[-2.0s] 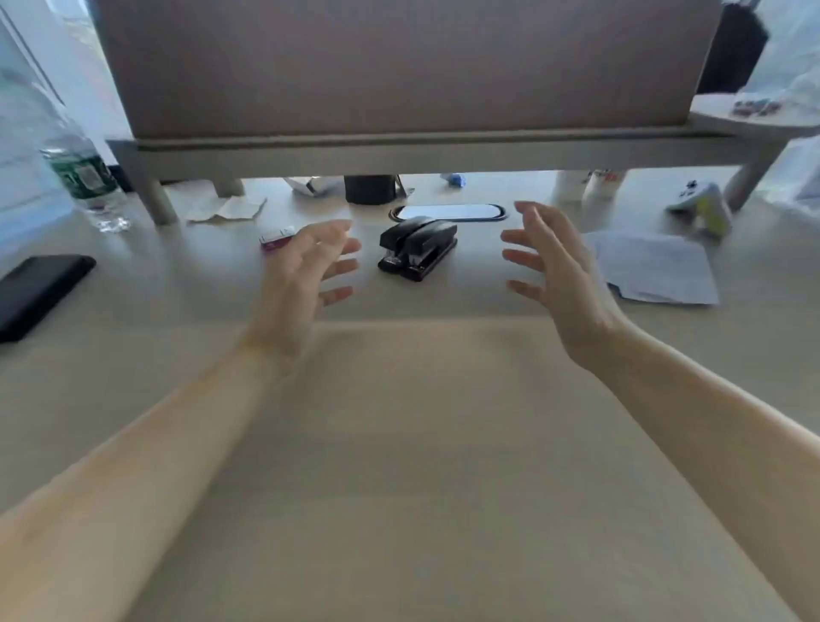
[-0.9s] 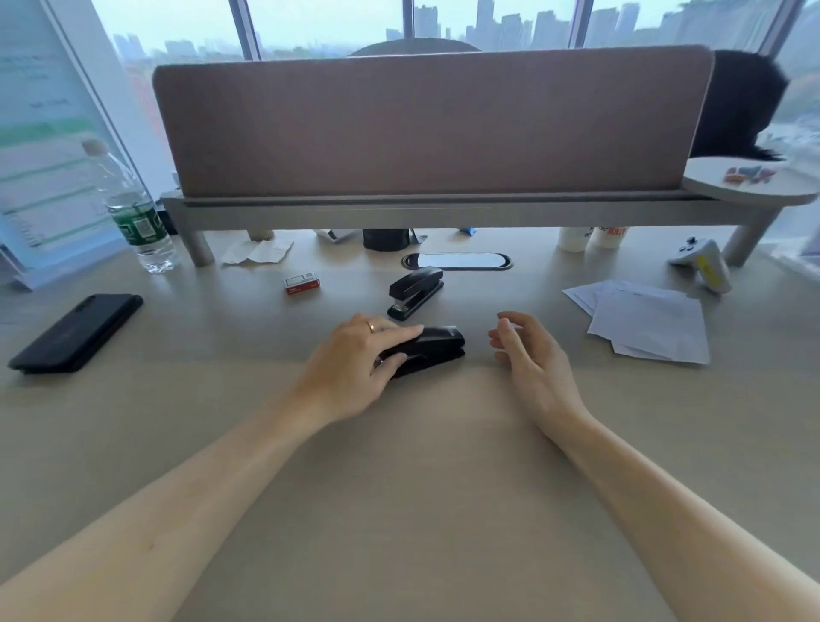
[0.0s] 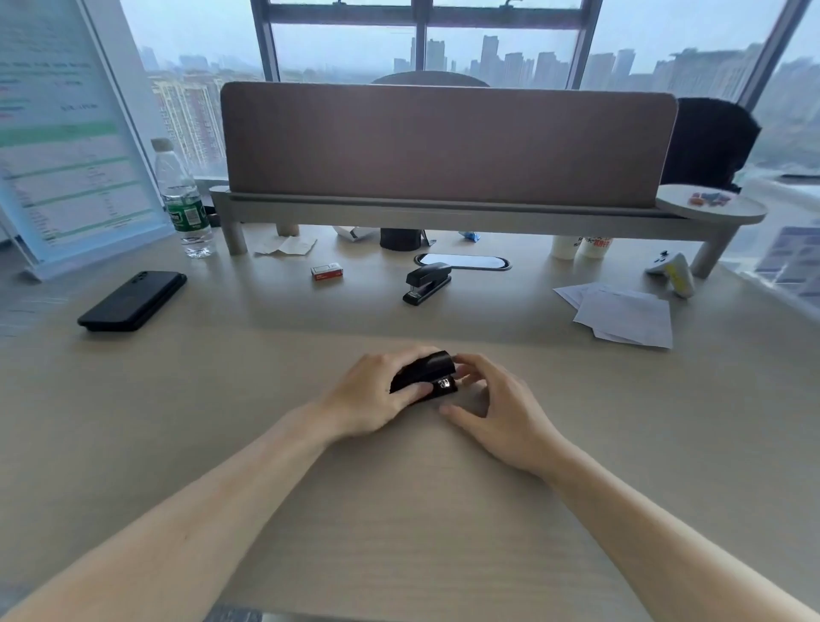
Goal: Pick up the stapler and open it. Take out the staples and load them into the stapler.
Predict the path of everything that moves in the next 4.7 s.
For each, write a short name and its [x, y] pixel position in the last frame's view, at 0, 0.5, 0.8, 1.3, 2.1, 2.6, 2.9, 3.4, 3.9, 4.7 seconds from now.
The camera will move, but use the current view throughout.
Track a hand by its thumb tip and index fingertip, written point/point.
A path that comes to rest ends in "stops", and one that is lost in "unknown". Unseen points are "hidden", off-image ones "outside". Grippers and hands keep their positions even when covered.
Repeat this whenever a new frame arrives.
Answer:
black stapler: [420, 378] [447, 393] [426, 391] [401, 393] [393, 392] [393, 393] [392, 394] [391, 392] [389, 390] [401, 393]
red and white staple box: [327, 272] [327, 272] [327, 272] [327, 272] [327, 272] [327, 272] [327, 272] [327, 272] [338, 276] [423, 357]
left hand: [428, 386]/[442, 352] [476, 399]/[466, 381] [432, 352]/[431, 347] [334, 370]/[333, 353] [339, 403]/[355, 369] [342, 409]/[358, 380] [344, 402]/[362, 376] [337, 290]/[335, 273] [334, 281]/[343, 277] [418, 370]/[422, 347]
right hand: [443, 408]/[448, 364] [452, 417]/[460, 385] [449, 419]/[463, 385] [453, 413]/[465, 379] [459, 409]/[464, 379] [461, 408]/[461, 385] [456, 406]/[456, 388] [456, 407]/[456, 384] [456, 404]/[454, 387] [501, 330]/[472, 342]

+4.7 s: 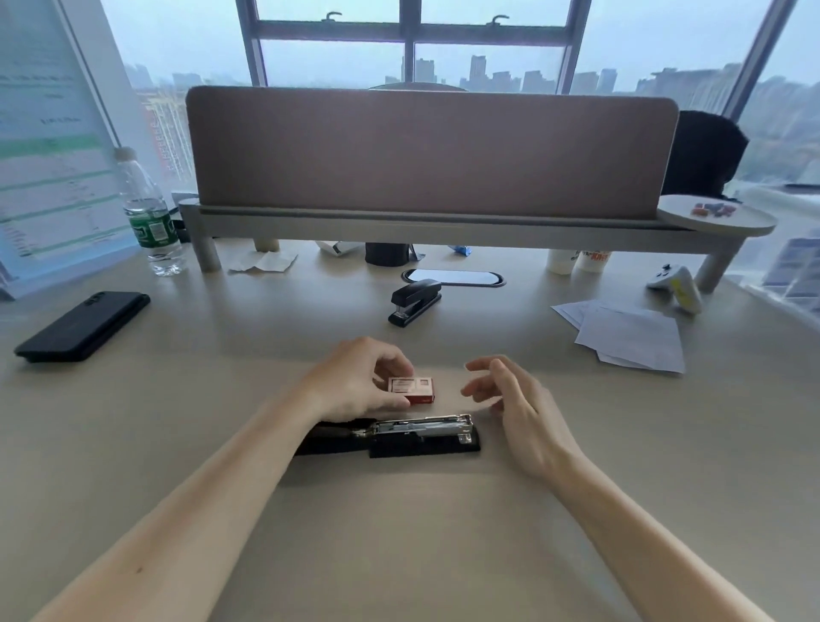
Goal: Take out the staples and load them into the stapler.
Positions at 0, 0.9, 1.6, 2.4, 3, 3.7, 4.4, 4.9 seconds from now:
red and white staple box: [410, 390] [427, 382] [430, 388] [433, 390] [443, 391] stops
strip of staples: hidden hidden hidden hidden [434, 358] [455, 384] [457, 419] [453, 423]
left hand: [404, 405]/[408, 377] [409, 401]/[411, 367] [397, 401]/[394, 384] [407, 387]/[399, 385] [434, 357]/[429, 354] [457, 393]/[452, 377] [454, 421]/[450, 414] [453, 438]/[449, 423]
right hand: [498, 361]/[465, 373] [448, 386]/[446, 357] [441, 399]/[434, 375] [441, 401]/[434, 378] [440, 367]/[435, 360] [465, 385]/[461, 385] [464, 433]/[471, 412] [465, 430]/[470, 411]

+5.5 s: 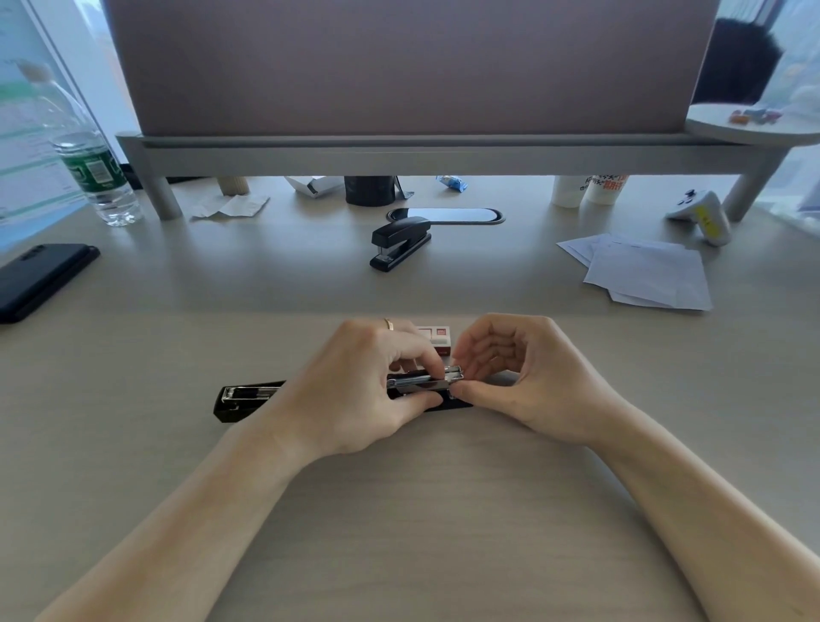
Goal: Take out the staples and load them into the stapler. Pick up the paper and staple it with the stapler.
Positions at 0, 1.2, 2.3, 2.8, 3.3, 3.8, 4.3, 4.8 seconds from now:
black stapler: [351, 395] [376, 385] [436, 379] [436, 382] [443, 380] [446, 382] [411, 400] [431, 403]
white sheet of paper: [647, 273] [647, 273] [647, 273] [647, 273] [637, 265] [643, 214] [543, 297] [528, 372]
left hand: [445, 399]/[444, 377] [311, 403]/[319, 367] [449, 320]/[415, 379] [440, 329]/[421, 358] [443, 328]/[433, 357] [447, 331]/[441, 356] [458, 271]/[449, 332] [466, 328]/[469, 356]
right hand: [454, 386]/[458, 361] [449, 387]/[455, 367] [452, 386]/[465, 331] [522, 329]/[511, 314] [619, 283]/[679, 275] [661, 232]/[657, 241] [572, 336]/[567, 332] [564, 349]/[554, 341]

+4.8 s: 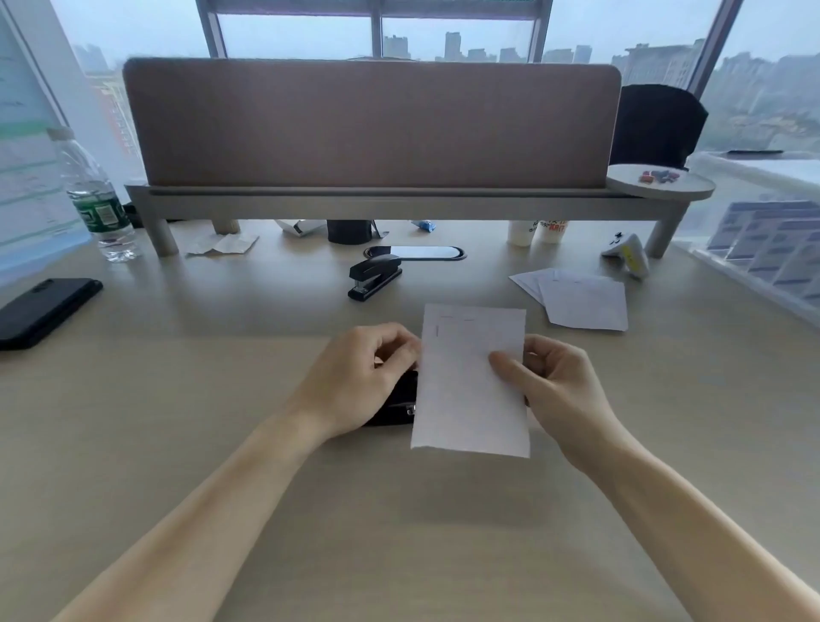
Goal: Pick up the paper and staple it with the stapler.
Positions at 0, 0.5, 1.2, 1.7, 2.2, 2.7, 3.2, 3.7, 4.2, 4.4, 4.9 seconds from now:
black stapler: [391, 403] [398, 406] [385, 410] [390, 414] [390, 415] [390, 415] [392, 417] stops
white sheet of paper: [471, 380] [483, 410] [476, 429] [477, 439] stops
left hand: [419, 344]/[423, 367] [416, 360]/[389, 395] [422, 305]/[418, 323] [442, 328]/[441, 329] [442, 332]/[440, 333] [441, 333]/[439, 335] [443, 333]/[441, 336] [441, 337]/[441, 347] [445, 339]/[444, 338] [448, 340]/[448, 333] [453, 336]/[452, 328]
right hand: [497, 360]/[490, 354] [504, 386]/[494, 373] [493, 400]/[478, 382] [492, 407]/[475, 389] stops

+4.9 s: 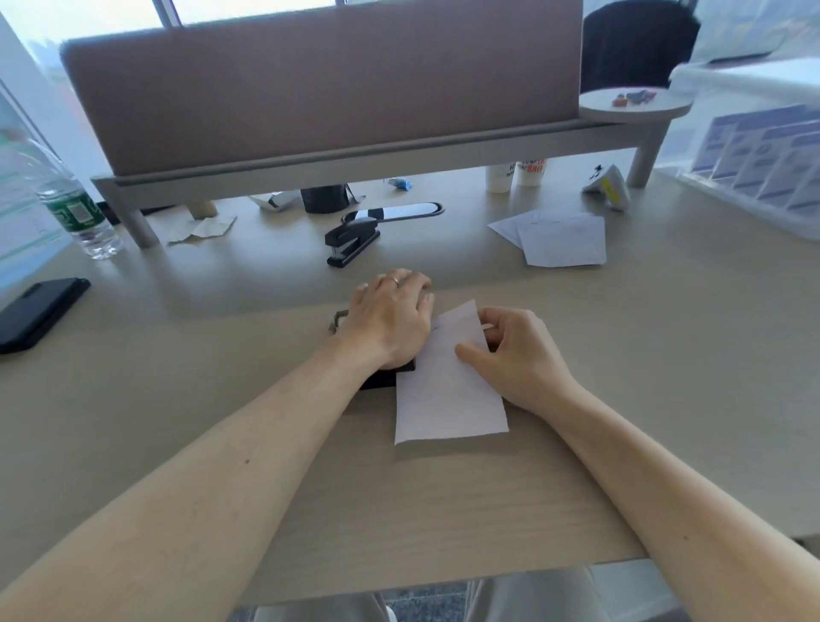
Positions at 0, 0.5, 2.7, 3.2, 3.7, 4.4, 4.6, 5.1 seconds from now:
black stapler: [379, 375] [362, 366] stops
white sheet of paper: [450, 377] [478, 352] hidden hidden [387, 186] [601, 165] outside hidden
left hand: [425, 288]/[426, 281] [382, 266]/[387, 277] unknown
right hand: [469, 348]/[449, 334] [507, 326]/[497, 309] unknown

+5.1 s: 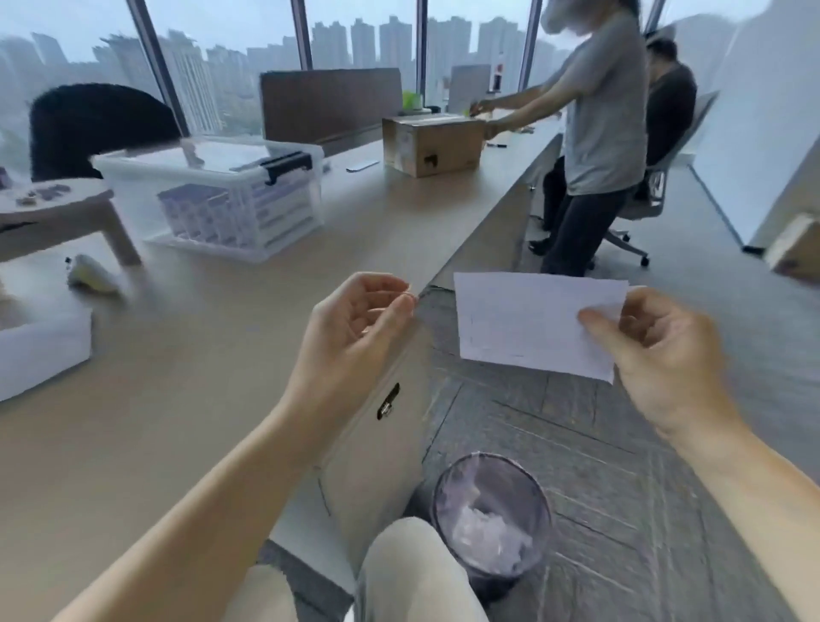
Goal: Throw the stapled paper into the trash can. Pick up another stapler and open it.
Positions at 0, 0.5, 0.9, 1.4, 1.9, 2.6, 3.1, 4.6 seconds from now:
white sheet of paper: [538, 323] [539, 458] [507, 499] [507, 537] [507, 537] hidden hidden hidden
left hand: [407, 301]/[408, 296] [482, 381]/[486, 380] [474, 404]/[474, 403] [484, 393]/[483, 393] [459, 287]/[459, 289] outside unknown
right hand: [581, 313]/[583, 308] [556, 444]/[557, 449] [521, 493]/[528, 499] [525, 469]/[528, 461] [534, 298]/[526, 306] [87, 283]/[80, 313] outside outside

